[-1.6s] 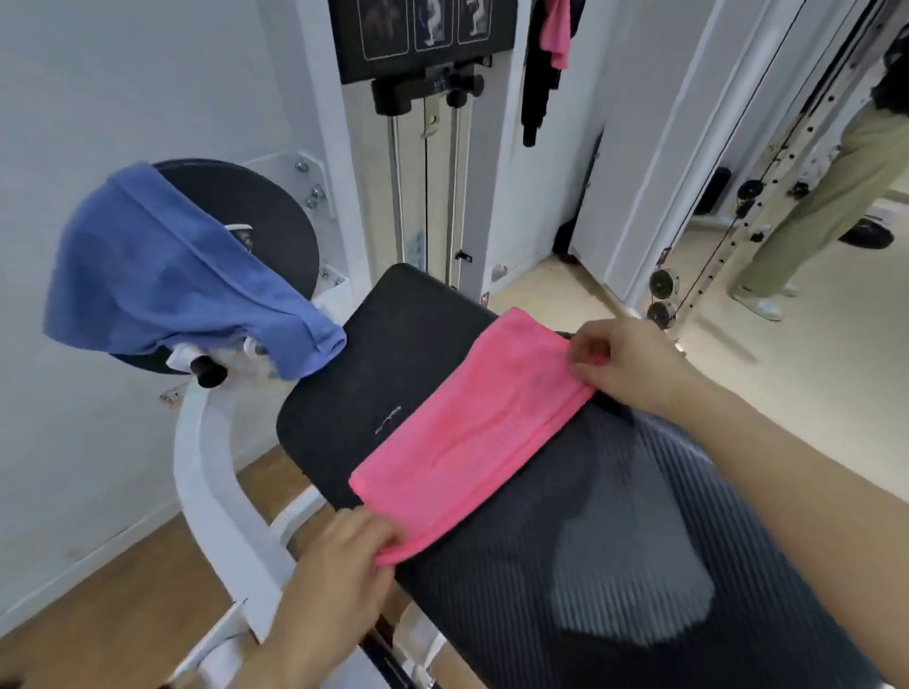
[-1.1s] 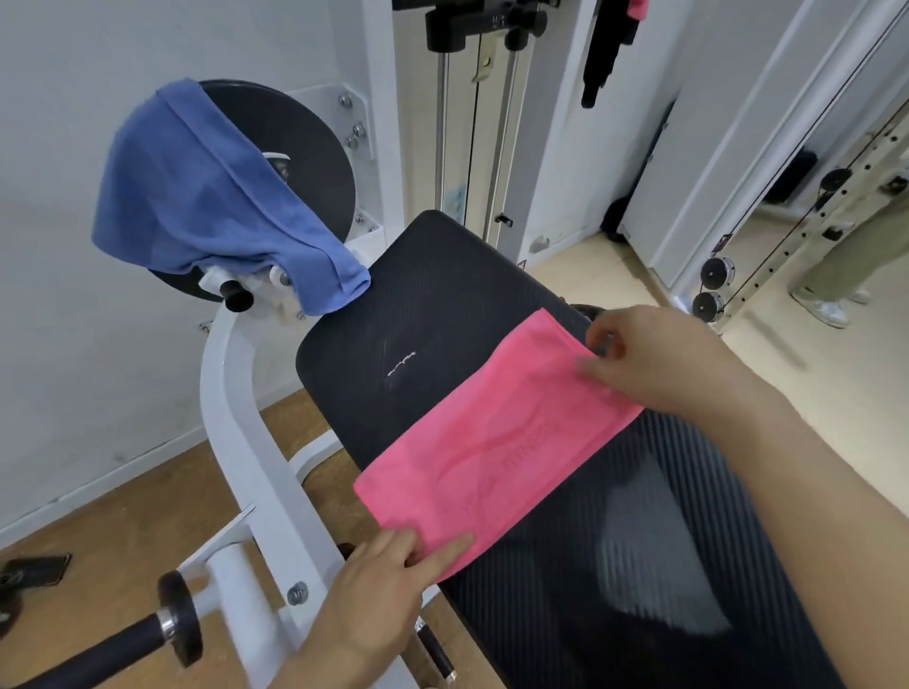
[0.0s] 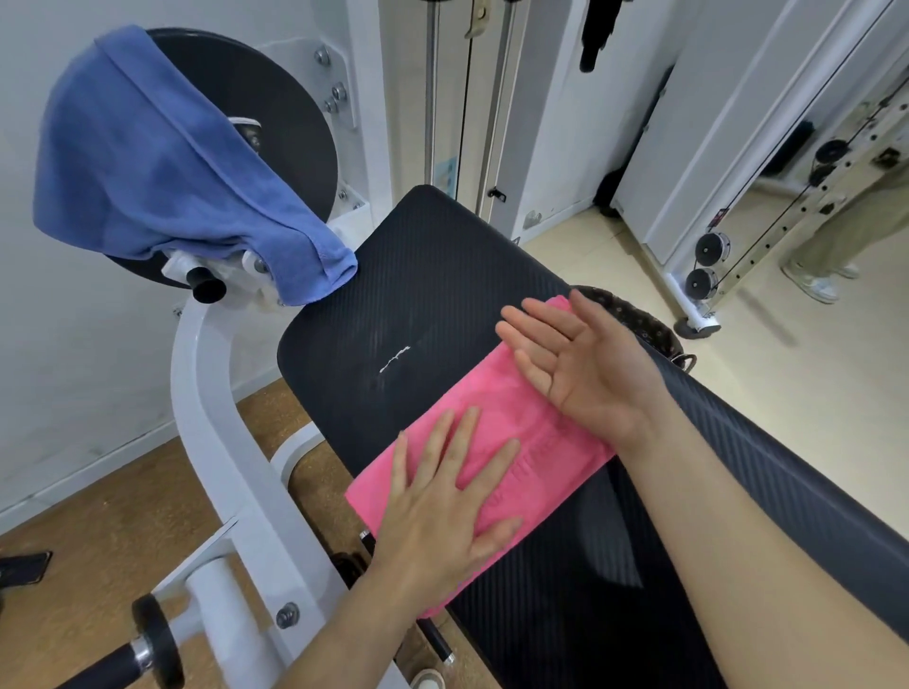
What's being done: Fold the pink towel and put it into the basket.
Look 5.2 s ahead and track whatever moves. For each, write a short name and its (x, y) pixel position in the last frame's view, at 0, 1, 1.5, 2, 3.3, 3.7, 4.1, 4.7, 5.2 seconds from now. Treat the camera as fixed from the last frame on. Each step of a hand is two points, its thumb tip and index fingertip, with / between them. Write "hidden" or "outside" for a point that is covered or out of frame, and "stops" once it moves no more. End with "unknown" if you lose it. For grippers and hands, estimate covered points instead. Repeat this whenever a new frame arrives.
pink towel: (486, 443) (497, 445) (511, 438) (510, 455) (478, 470) (495, 475) (501, 466) (513, 454) (501, 456)
left hand: (516, 513)/(507, 439) (371, 491)/(376, 486) (371, 473)/(377, 442) (388, 557)/(405, 550) (488, 386)/(491, 379) (498, 376)/(491, 376) (504, 379)/(496, 361) (496, 476)/(505, 405) (440, 510)/(462, 475)
right hand: (567, 296)/(520, 306) (481, 476)/(476, 427) (405, 565)/(418, 548) (408, 540)/(413, 534) (546, 435)/(550, 444) (559, 438)/(569, 445) (488, 493)/(539, 425) (474, 554)/(513, 480) (495, 557)/(515, 481)

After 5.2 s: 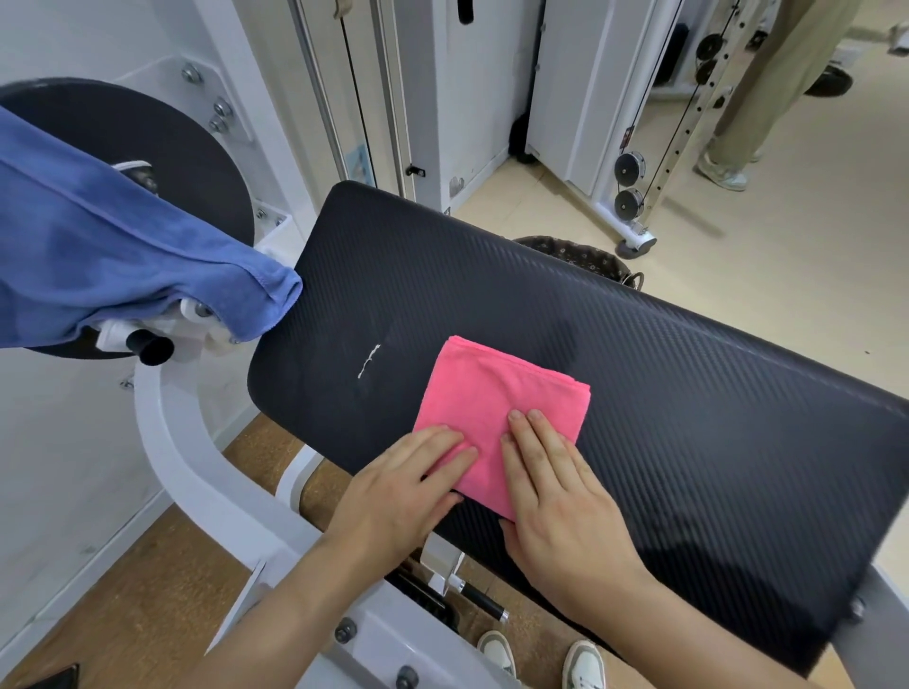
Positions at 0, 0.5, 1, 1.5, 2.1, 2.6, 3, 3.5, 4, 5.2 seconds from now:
pink towel: (497, 419) (511, 475) (570, 546) (570, 529) (572, 514) (556, 500) (585, 541) outside outside outside
left hand: (457, 486)/(468, 448) (500, 541)/(499, 522) (518, 598)/(538, 577) (528, 515)/(516, 490) (537, 512)/(547, 497) (524, 530)/(536, 491) (550, 538)/(575, 520) (733, 676)/(685, 559) outside unknown
right hand: (520, 510)/(517, 437) (564, 551)/(536, 516) (621, 599)/(612, 588) (618, 531)/(617, 510) (600, 555)/(604, 522) (619, 548)/(595, 501) (630, 495)/(623, 468) (740, 665)/(692, 556) outside outside

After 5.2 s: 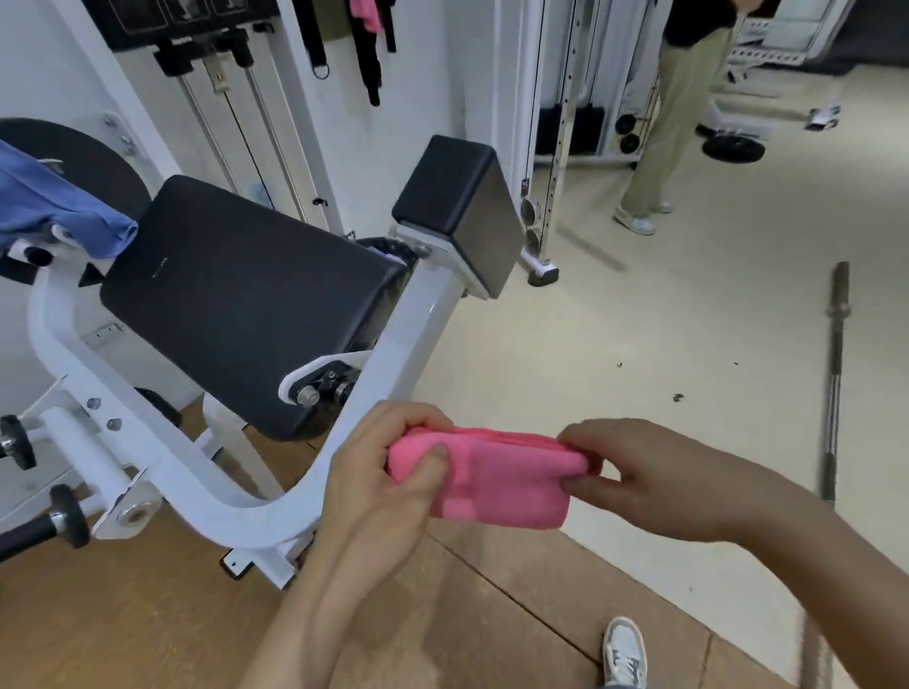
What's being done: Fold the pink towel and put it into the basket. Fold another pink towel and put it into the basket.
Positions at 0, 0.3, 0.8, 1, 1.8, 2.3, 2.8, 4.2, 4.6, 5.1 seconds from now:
pink towel: (487, 477) (684, 378) (662, 243) (619, 204) (463, 184) (403, 240) (405, 272) stops
left hand: (434, 455)/(450, 436) (636, 356)/(673, 351) (639, 246)/(642, 224) (597, 212)/(599, 198) (454, 205)/(445, 188) (400, 263)/(397, 256) (385, 287)/(390, 289) (378, 265)/(377, 267) (375, 197)/(379, 195) (395, 52)/(403, 48)
right hand: (551, 483)/(553, 485) (696, 386)/(648, 328) (676, 246)/(665, 242) (633, 205)/(628, 199) (485, 184)/(472, 180) (425, 233)/(410, 230) (403, 254)/(400, 264) (391, 226)/(386, 230) (410, 157)/(403, 158) (416, 30)/(414, 22)

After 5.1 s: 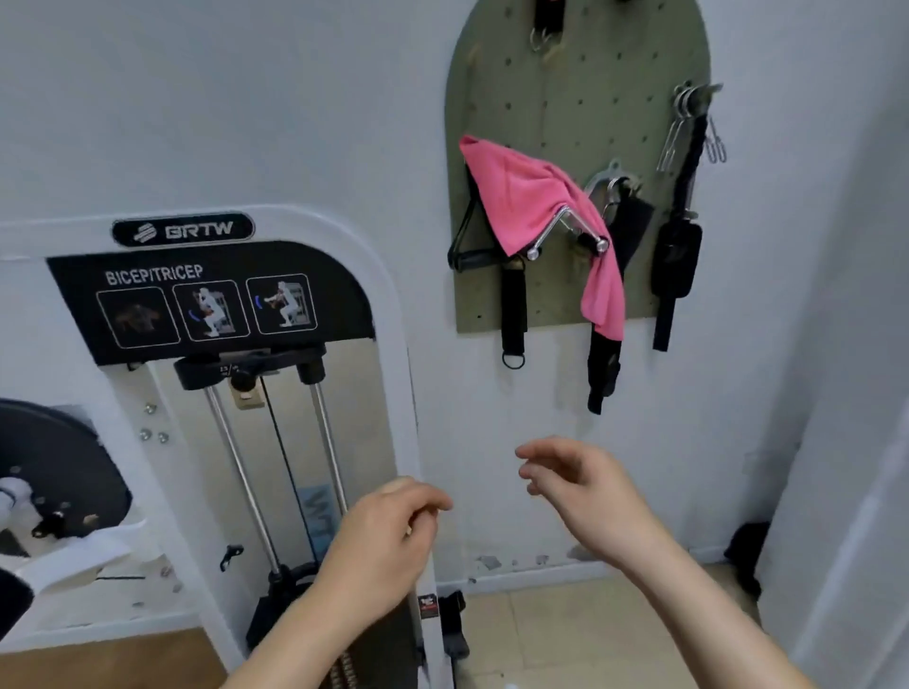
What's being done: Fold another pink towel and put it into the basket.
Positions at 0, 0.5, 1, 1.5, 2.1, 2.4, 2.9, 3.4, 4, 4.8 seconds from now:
pink towel: (540, 206) (540, 206) (524, 189) (584, 169) (615, 205) (559, 261) (434, 534) hidden hidden hidden
left hand: (422, 519)/(452, 515) (523, 264)/(537, 261) (513, 215)/(494, 203) (574, 146)/(584, 130) (588, 132)/(579, 160) (512, 181)/(509, 184) (236, 590)/(237, 529) unknown
right hand: (523, 480)/(509, 471) (569, 266)/(557, 253) (545, 211)/(552, 166) (568, 172)/(565, 174) (628, 151)/(590, 174) (548, 228)/(530, 198) (357, 446)/(367, 463) unknown

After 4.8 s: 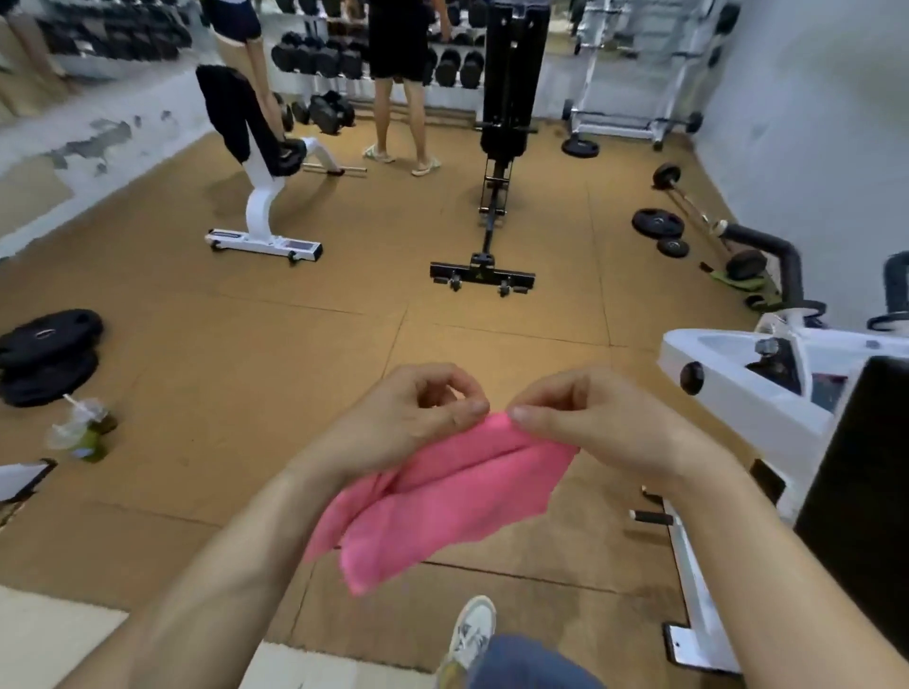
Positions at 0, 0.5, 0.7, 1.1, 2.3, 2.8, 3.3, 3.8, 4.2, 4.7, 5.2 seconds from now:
pink towel: (447, 490) (589, 280) (641, 254) (706, 223) outside outside outside outside outside outside outside
left hand: (492, 406)/(484, 415) (531, 237)/(543, 244) (583, 189)/(594, 189) (750, 150)/(759, 151) outside outside outside outside outside outside (895, 401)/outside
right hand: (505, 418)/(492, 433) (680, 225)/(669, 240) (735, 224)/(724, 230) (772, 224)/(744, 221) outside outside outside outside outside outside outside

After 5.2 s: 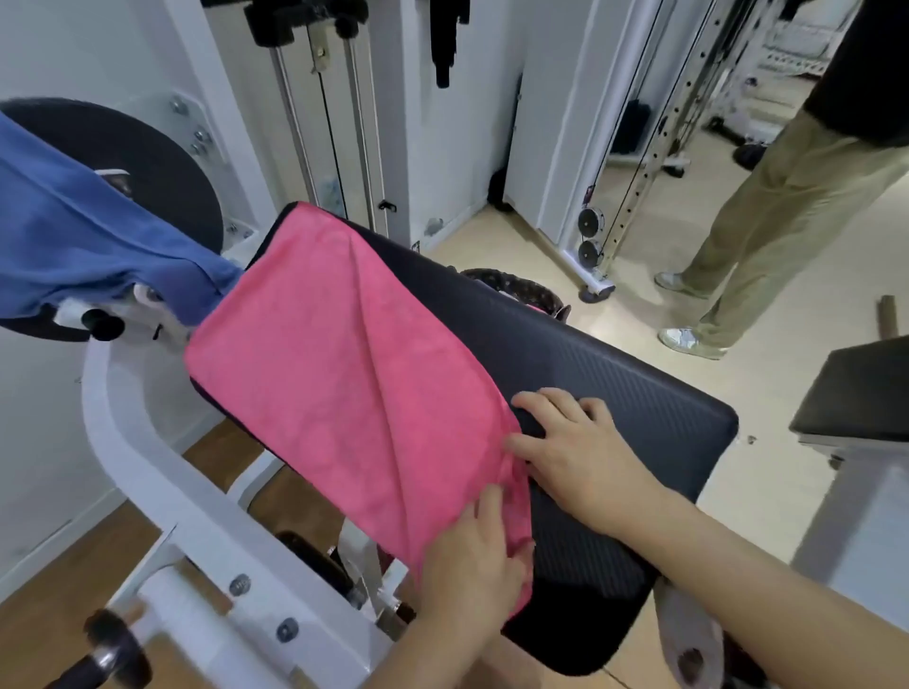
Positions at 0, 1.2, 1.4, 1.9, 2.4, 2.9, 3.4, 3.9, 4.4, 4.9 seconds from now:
pink towel: (376, 391) (440, 415) (462, 408) (478, 423) (476, 425) (463, 412) (386, 377) (330, 357) (339, 360) (324, 344)
left hand: (534, 530)/(507, 483) (563, 566)/(566, 525) (561, 593)/(592, 516) (626, 627)/(625, 575) (575, 626)/(579, 629) (544, 600)/(550, 596) (298, 467)/(323, 460) (172, 392)/(185, 382) (213, 375)/(200, 363) (183, 363)/(180, 348)
right hand: (533, 481)/(516, 455) (651, 360)/(626, 368) (683, 368)/(658, 362) (683, 400)/(648, 374) (700, 536)/(655, 475) (676, 384)/(639, 387) (463, 260)/(451, 267) (292, 203)/(298, 224) (299, 215)/(295, 210) (317, 213)/(296, 208)

